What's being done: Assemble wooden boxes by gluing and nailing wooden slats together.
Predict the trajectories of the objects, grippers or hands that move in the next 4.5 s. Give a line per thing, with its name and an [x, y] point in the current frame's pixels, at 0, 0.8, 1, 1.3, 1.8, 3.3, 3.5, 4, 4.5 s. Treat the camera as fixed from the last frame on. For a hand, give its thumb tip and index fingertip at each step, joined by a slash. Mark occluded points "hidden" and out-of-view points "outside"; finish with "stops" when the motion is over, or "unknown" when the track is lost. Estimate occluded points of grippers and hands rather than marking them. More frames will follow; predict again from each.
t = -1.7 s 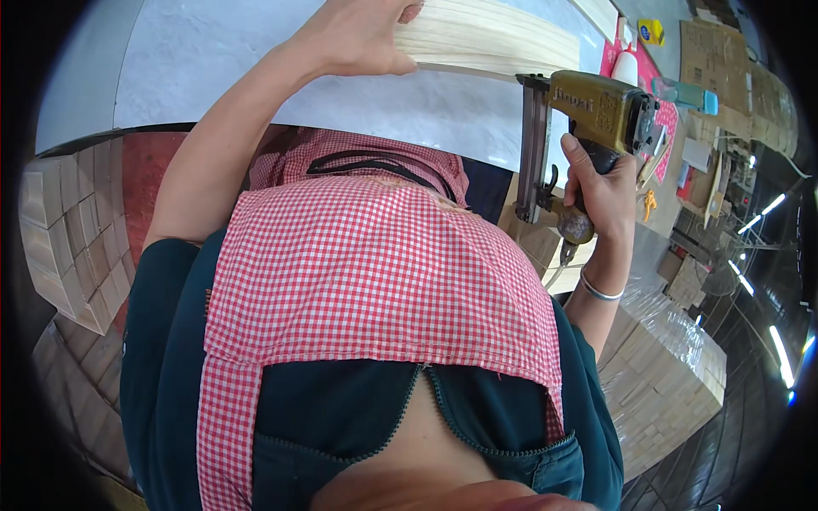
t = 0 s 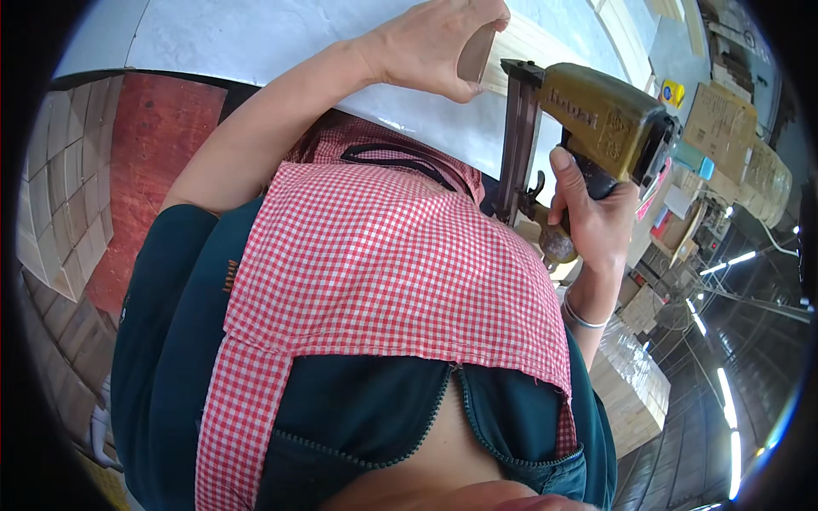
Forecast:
wooden box with bottom panel: [518, 57] [509, 62] [511, 58] [509, 69] [503, 70] [519, 87] [521, 86] outside outside
pneumatic nail gun: [594, 134] [587, 113] [587, 109] [606, 74] [604, 65] [646, 110] [650, 119] [622, 187] [598, 188]
left hand: [479, 87]/[499, 30] [476, 90]/[482, 31] [481, 91]/[467, 32] [485, 69]/[455, 24] [479, 70]/[448, 26] [512, 97]/[538, 70] [511, 98]/[540, 69] outside [201, 24]/[193, 1]
right hand: [552, 162]/[564, 155] [548, 135]/[559, 139] [552, 133]/[562, 137] [572, 91]/[582, 98] [574, 83]/[584, 89] [630, 125]/[631, 131] [632, 129]/[633, 139] [600, 196]/[615, 196] [597, 193]/[602, 199]

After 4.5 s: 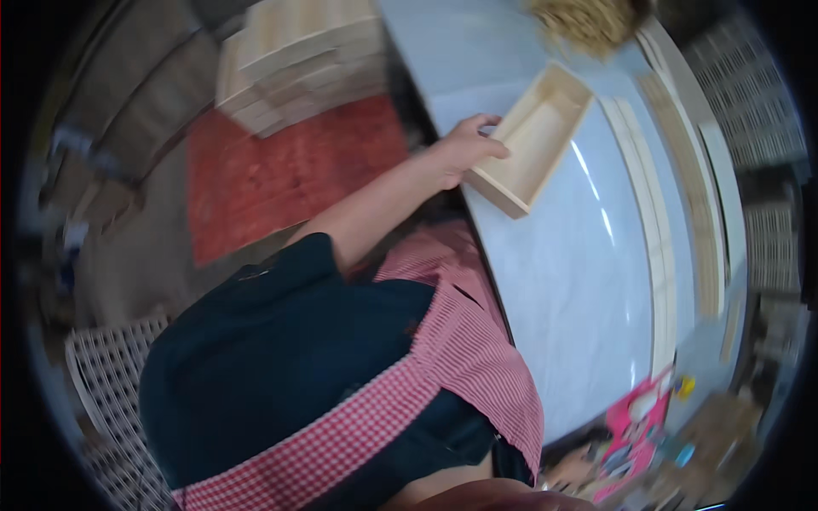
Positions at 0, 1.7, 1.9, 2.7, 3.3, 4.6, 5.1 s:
wooden box with bottom panel: [530, 138] [208, 56] [201, 57] stops
notched wooden slat that folds into a frame: [643, 217] [643, 217] [643, 217] [662, 235] [645, 238] [642, 245] [593, 245]
left hand: [503, 155]/[500, 127] [217, 63]/[224, 60] [189, 61]/[180, 73] [615, 159]/[637, 143] [612, 116]/[642, 125] [557, 136]/[551, 130] [557, 171]/[565, 167]
right hand: [588, 450]/[588, 456] [615, 341]/[613, 336] [617, 333]/[616, 324] [647, 320]/[661, 320] [638, 336]/[655, 329] [588, 328]/[598, 314] [568, 267]/[579, 269]

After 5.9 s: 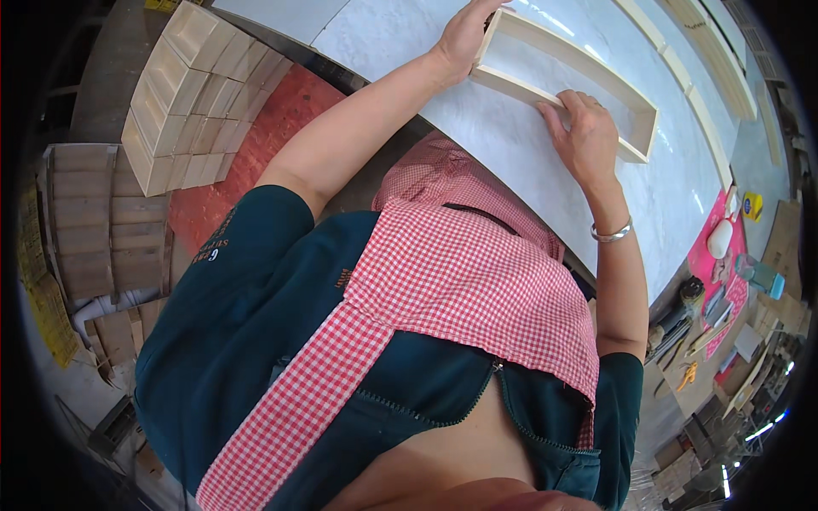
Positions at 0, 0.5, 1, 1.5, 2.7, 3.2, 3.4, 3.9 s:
pneumatic nail gun: [684, 304] [684, 304] [684, 304] [684, 304] hidden [686, 287] [686, 304] [675, 299]
notched wooden slat that folds into a frame: [566, 87] [572, 89] [573, 87] [575, 87] [567, 82] [586, 80] [600, 79] [608, 87]
left hand: [504, 0]/[530, 11] outside/[525, 11] [490, 11]/[515, 7] [489, 80]/[501, 16] [497, 89]/[522, 40] [509, 80]/[527, 32] [524, 81]/[542, 34] [548, 103]/[567, 48]
right hand: [546, 106]/[560, 106] [510, 84]/[501, 57] [510, 85]/[485, 60] [509, 88]/[487, 61] [520, 99]/[490, 73] [677, 268]/[695, 271] [664, 319]/[677, 328] [653, 200]/[674, 187]

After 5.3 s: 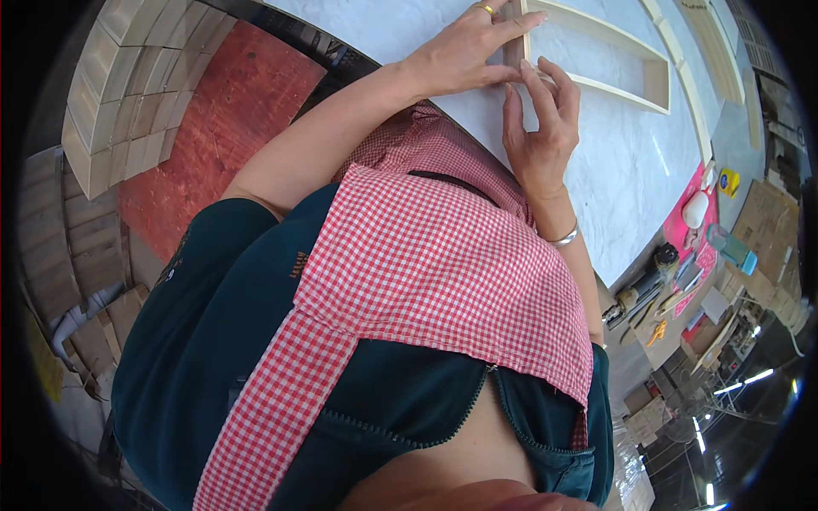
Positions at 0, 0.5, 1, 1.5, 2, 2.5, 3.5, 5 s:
pneumatic nail gun: [656, 268] [656, 268] [657, 266] [674, 273] [802, 269] hidden hidden [748, 238]
notched wooden slat that folds into a frame: [594, 57] [595, 59] [598, 53] [668, 53] [693, 74] [699, 79] [703, 88] [753, 71]
left hand: [521, 71]/[543, 9] [521, 77]/[540, 12] [527, 63]/[560, 3] [691, 48]/[709, 32] [714, 65]/[724, 39] [718, 79]/[727, 58] [718, 75]/[731, 57] [724, 52]/outside
right hand: [512, 91]/[523, 61] [520, 94]/[524, 65] [640, 273]/[653, 285] [655, 281]/[660, 288] [777, 283]/[798, 268] unknown

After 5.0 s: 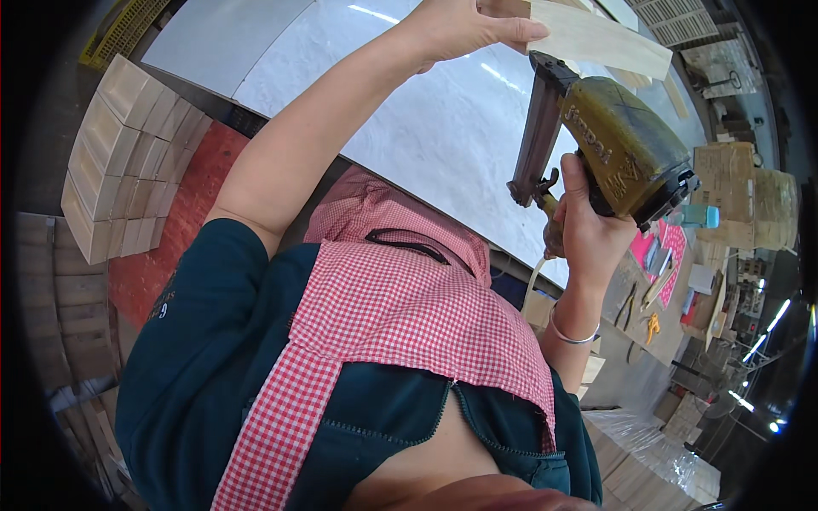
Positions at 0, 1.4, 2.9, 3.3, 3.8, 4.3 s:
pneumatic nail gun: [607, 147] [583, 141] [696, 82] [689, 80] [706, 99] [641, 258]
notched wooden slat that folds into a frame: [585, 38] [569, 33] [554, 76] [552, 80] [559, 80] [502, 62]
left hand: [546, 42]/[521, 19] [522, 45]/[499, 19] [581, 70]/[600, 26] [585, 81]/[605, 38] [588, 83]/[606, 36] outside
right hand: [572, 163]/[584, 163] [545, 159]/[559, 158] [682, 117]/[696, 116] [684, 114]/[694, 102] [690, 129]/[708, 123] [633, 279]/[649, 263]

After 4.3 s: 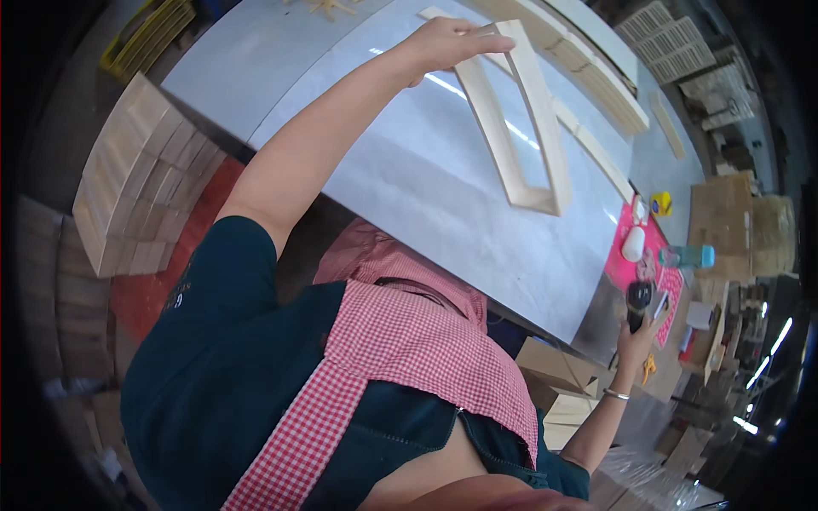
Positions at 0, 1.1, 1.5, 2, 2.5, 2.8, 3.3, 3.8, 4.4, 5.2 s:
pneumatic nail gun: [639, 303] [613, 312] stops
notched wooden slat that folds into a frame: [514, 118] [477, 179] [473, 180] [478, 170] [479, 175] [480, 174] [480, 174] [480, 174] [481, 170] [542, 127]
white glue bottle with red nozzle: [634, 243] [634, 243] [634, 243] [634, 243] [634, 243] [637, 242] [648, 220] [572, 158] [519, 156] [591, 253]
left hand: [504, 52]/[485, 37] [439, 109]/[435, 112] [444, 102]/[439, 108] [395, 136]/[400, 125] [391, 148]/[393, 141] [389, 149]/[390, 150] [387, 166]/[394, 152] [400, 172]/[407, 154] [411, 167]/[417, 140] [542, 125]/[555, 71]
right hand: [630, 324]/[646, 308] [561, 216]/[545, 220] [565, 206]/[551, 214] [545, 233]/[543, 231] [563, 223]/[569, 217] [632, 228]/[643, 246] [641, 218]/[644, 232] [587, 161]/[600, 164] [548, 160]/[550, 158] [609, 272]/[609, 281]

